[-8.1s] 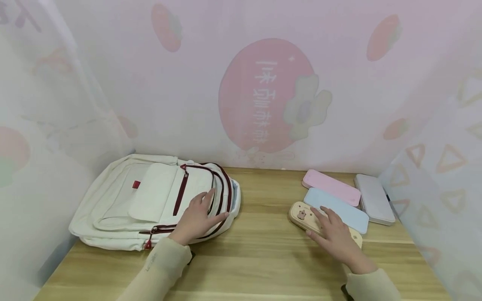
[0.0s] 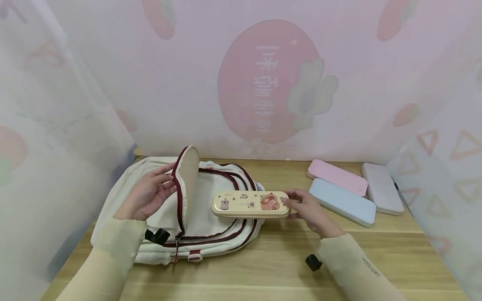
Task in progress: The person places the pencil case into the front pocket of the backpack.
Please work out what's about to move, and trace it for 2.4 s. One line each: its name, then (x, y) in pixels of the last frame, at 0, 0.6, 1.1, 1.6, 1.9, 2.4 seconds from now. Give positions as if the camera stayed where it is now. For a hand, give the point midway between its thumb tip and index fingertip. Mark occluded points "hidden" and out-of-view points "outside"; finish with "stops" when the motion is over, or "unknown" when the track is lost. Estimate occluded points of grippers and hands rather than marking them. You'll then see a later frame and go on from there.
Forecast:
cream cartoon pencil case: (251, 204) (244, 203) (232, 206) (222, 209) (219, 210) (215, 211)
right hand: (273, 195) (265, 192) (252, 195) (242, 198) (241, 198) (236, 199)

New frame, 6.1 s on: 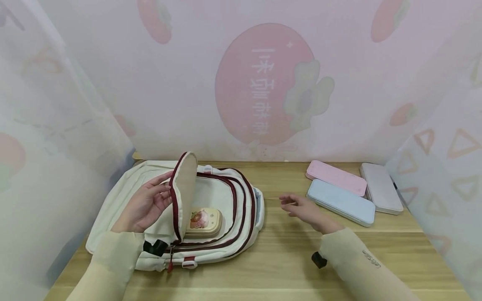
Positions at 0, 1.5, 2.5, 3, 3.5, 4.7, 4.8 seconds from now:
right hand: (271, 201) (340, 198) (355, 207) (351, 209) (350, 211) (356, 205) (356, 205)

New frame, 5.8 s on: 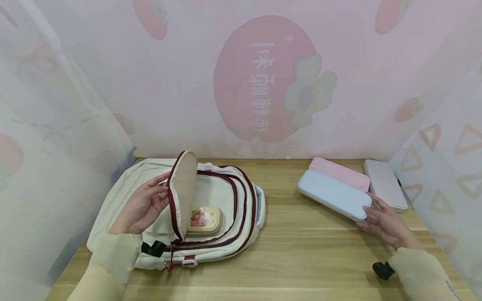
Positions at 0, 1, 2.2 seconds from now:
light blue pencil case: (335, 194) (317, 192) hidden
right hand: (355, 199) (338, 192) unknown

